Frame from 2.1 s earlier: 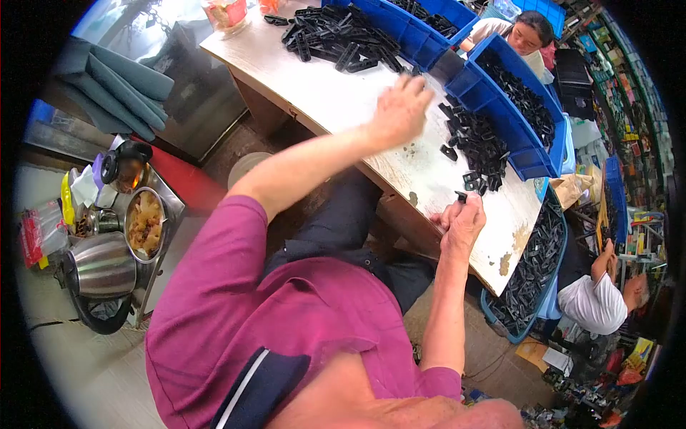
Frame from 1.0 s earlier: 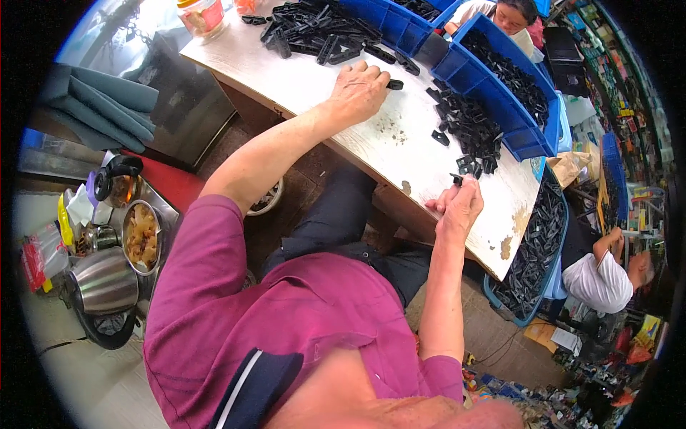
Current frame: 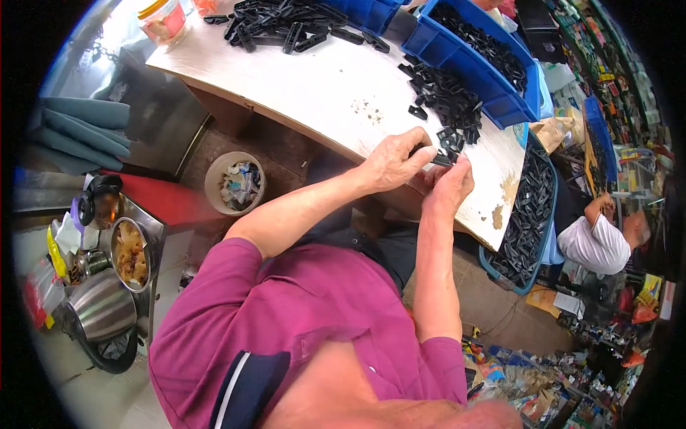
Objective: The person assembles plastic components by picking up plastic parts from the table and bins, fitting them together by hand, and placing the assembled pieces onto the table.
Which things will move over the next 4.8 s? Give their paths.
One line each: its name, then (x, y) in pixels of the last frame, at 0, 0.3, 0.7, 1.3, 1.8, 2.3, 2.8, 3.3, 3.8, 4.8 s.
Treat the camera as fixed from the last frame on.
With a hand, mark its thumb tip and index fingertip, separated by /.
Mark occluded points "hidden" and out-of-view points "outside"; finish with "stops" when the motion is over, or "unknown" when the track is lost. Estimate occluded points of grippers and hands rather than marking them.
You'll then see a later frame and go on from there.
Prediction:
small black plastic clip: (451, 160) (448, 159) (448, 164) (486, 169) hidden hidden hidden hidden hidden hidden
long black plastic piece: (436, 158) (435, 157) (438, 163) (482, 163) hidden hidden hidden hidden hidden hidden
small black plastic clip: (418, 112) (418, 112) (418, 112) (422, 114) (429, 113) (434, 137) (445, 150) (446, 149) (447, 150) (454, 153)
long black plastic piece: (376, 42) (376, 42) (376, 42) (376, 42) (376, 42) (376, 42) (376, 42) (378, 46) (380, 50) (445, 146)
left hand: (431, 151)/(424, 149) (431, 147)/(424, 149) (434, 143)/(428, 144) (412, 118)/(413, 115) (428, 118)/(421, 118) (434, 130)/(438, 130) (409, 89)/(414, 77) (380, 46)/(385, 39) (375, 53)/(376, 43) (439, 136)/(434, 140)
right hand: (464, 155)/(447, 160) (462, 155)/(446, 158) (460, 159)/(445, 164) (496, 169)/(481, 166) (494, 158)/(487, 159) (441, 137)/(434, 143) (454, 142)/(443, 155) (457, 144)/(444, 154) (458, 145)/(445, 154) (462, 151)/(448, 158)

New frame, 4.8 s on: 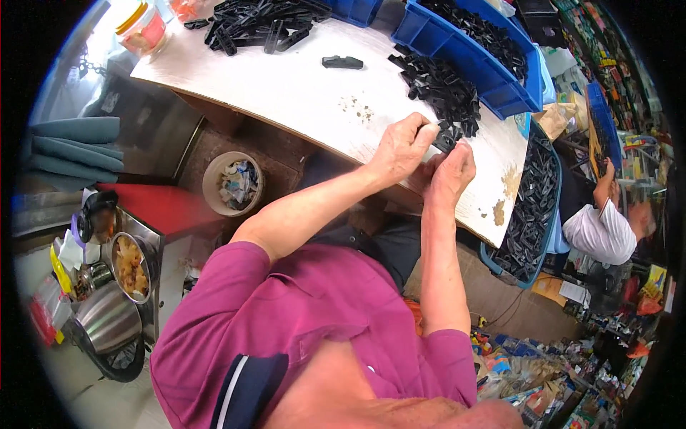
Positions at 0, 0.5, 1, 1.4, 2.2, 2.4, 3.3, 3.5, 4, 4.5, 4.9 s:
long black plastic piece: (343, 62) (343, 62) (343, 62) (343, 62) (342, 56) (367, 84) (435, 144) (445, 158) (485, 152) hidden hidden
small black plastic clip: hidden hidden hidden hidden (454, 146) (451, 145) (448, 151) (449, 159) (491, 160) hidden hidden
left hand: (434, 130)/(430, 134) (428, 122)/(423, 122) (411, 89)/(414, 85) (435, 121)/(445, 96) (367, 76)/(352, 64) (362, 89)/(365, 81) (431, 134)/(424, 139) (443, 145)/(437, 147) (399, 82)/(405, 74) (432, 105)/(427, 107) (438, 139)/(446, 127)
right hand: (460, 144)/(445, 152) (466, 146)/(450, 151) (547, 195)/(534, 194) (461, 130)/(445, 135) (466, 140)/(447, 149) (461, 141)/(446, 151) (462, 148)/(449, 160) (461, 153)/(449, 161) (499, 160)/(484, 158) (488, 148)/(480, 143) (451, 133)/(443, 139)

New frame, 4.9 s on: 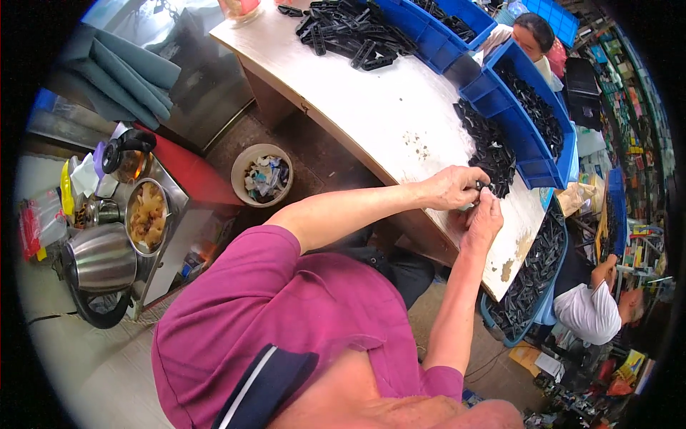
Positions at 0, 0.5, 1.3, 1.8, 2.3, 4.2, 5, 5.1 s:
small black plastic clip: (479, 186) (471, 184) (476, 194) (476, 196) (477, 196) (539, 256) hidden hidden
long black plastic piece: (363, 54) (363, 54) (374, 61) (367, 59) (401, 99) (535, 250) hidden hidden
long black plastic piece: (378, 63) (378, 63) (378, 63) (378, 63) (399, 70) (396, 75) stops
left hand: (475, 193)/(484, 184) (468, 192)/(471, 180) (363, 67)/(367, 59) (360, 64)/(358, 56) (404, 104)/(402, 83) (475, 187)/(479, 182) (482, 174)/(475, 168) (483, 171)/(474, 167)
right hand: (486, 190)/(478, 194) (481, 184)/(469, 195) (489, 188)/(471, 198) (490, 191)/(472, 197) (490, 192)/(472, 201) (547, 257)/(534, 253) (497, 196)/(491, 198) (493, 190)/(488, 191)

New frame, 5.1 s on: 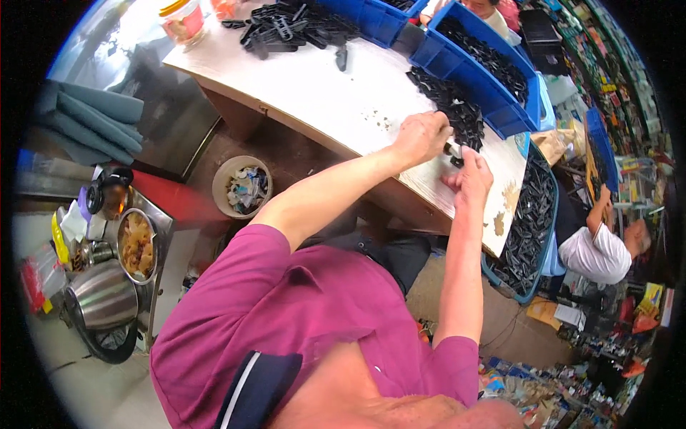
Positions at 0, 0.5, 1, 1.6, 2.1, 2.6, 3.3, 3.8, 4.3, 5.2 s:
long black plastic piece: (342, 57) (342, 57) (342, 57) (366, 68) (375, 87) (438, 155) (445, 160) (437, 160) (447, 161) hidden
left hand: (450, 131)/(441, 130) (458, 147)/(459, 144) (435, 137)/(436, 140) (361, 76)/(363, 68) (367, 86)/(358, 84) (427, 152)/(423, 148) (442, 150)/(434, 154) (430, 146)/(423, 150) (445, 151)/(437, 155) (435, 149)/(439, 148)
right hand: (465, 147)/(461, 150) (464, 147)/(456, 145) (450, 144)/(441, 152) (460, 146)/(450, 157) (461, 149)/(451, 163) (470, 154)/(456, 161) (464, 157)/(450, 166) (458, 156)/(443, 163) (458, 157)/(446, 163) (539, 202)/(526, 199)

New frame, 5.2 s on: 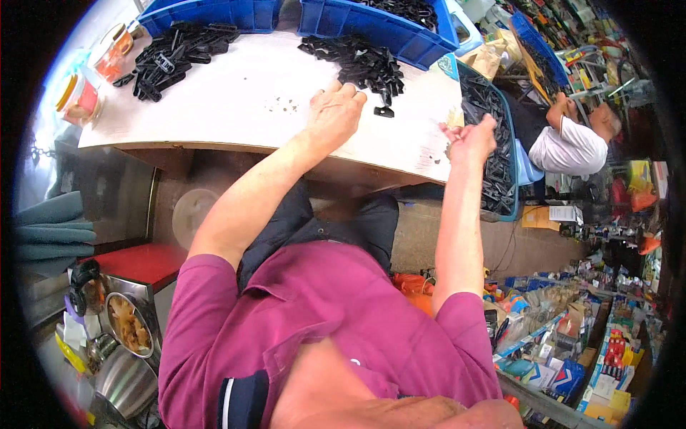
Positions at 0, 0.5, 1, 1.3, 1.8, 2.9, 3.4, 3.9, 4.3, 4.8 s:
small black plastic clip: hidden (364, 100) (375, 110) (371, 113) (377, 115) (376, 118) (376, 117) (382, 115) stops
long black plastic piece: hidden hidden hidden hidden hidden (254, 80) (284, 87) (319, 98) (369, 122) (374, 114)
left hand: (354, 108)/(357, 105) (354, 100)/(355, 95) (376, 109)/(376, 108) (363, 103)/(368, 109) (182, 72)/(174, 55) (247, 81)/(238, 81) (274, 98)/(273, 93) (312, 106)/(307, 98) (360, 122)/(357, 120) (383, 119)/(374, 106)
right hand: (485, 117)/(470, 119) (416, 107)/(408, 111) (387, 102)/(383, 112) (378, 105)/(372, 117) (384, 103)/(374, 123) (384, 106)/(374, 125) (384, 106)/(374, 123) (393, 105)/(379, 122) (398, 107)/(381, 117) (397, 115)/(384, 121)

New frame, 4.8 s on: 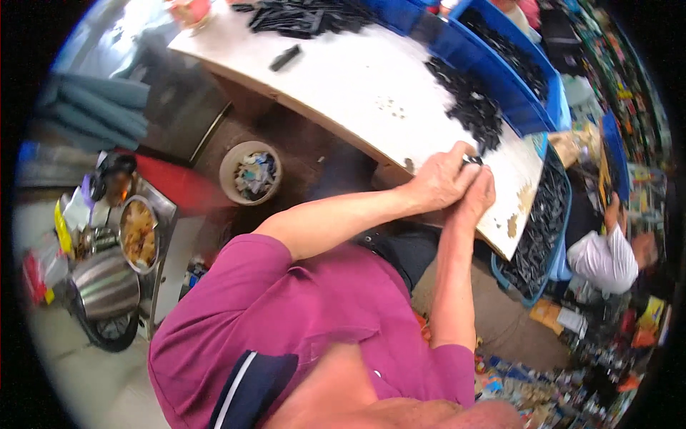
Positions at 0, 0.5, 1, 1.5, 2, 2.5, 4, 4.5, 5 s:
small black plastic clip: (476, 161) (535, 203) hidden hidden hidden hidden hidden hidden hidden
long black plastic piece: (469, 160) (531, 197) hidden hidden hidden hidden hidden hidden hidden
long black plastic piece: (285, 58) (296, 50) (356, 74) (416, 109) (411, 102) (411, 102) (456, 163) (466, 169) (455, 164)
small black plastic clip: hidden (478, 159) (478, 159) (478, 159) (487, 157) (472, 169) (473, 165) (470, 165) (462, 162)
left hand: (478, 169)/(474, 153) (291, 51)/(289, 44) (378, 89)/(393, 86) (406, 120)/(424, 118) (444, 149)/(452, 137) (467, 158)/(465, 154) (448, 155)/(443, 154) (466, 161)/(459, 161) (450, 147)/(444, 152)
right hand: (487, 170)/(474, 170) (544, 203)/(527, 201) (501, 171)/(501, 174) (477, 161)/(480, 164) (483, 159)/(485, 164) (472, 164)/(468, 172) (484, 163)/(468, 167) (484, 168)/(468, 168) (480, 161)/(464, 169)

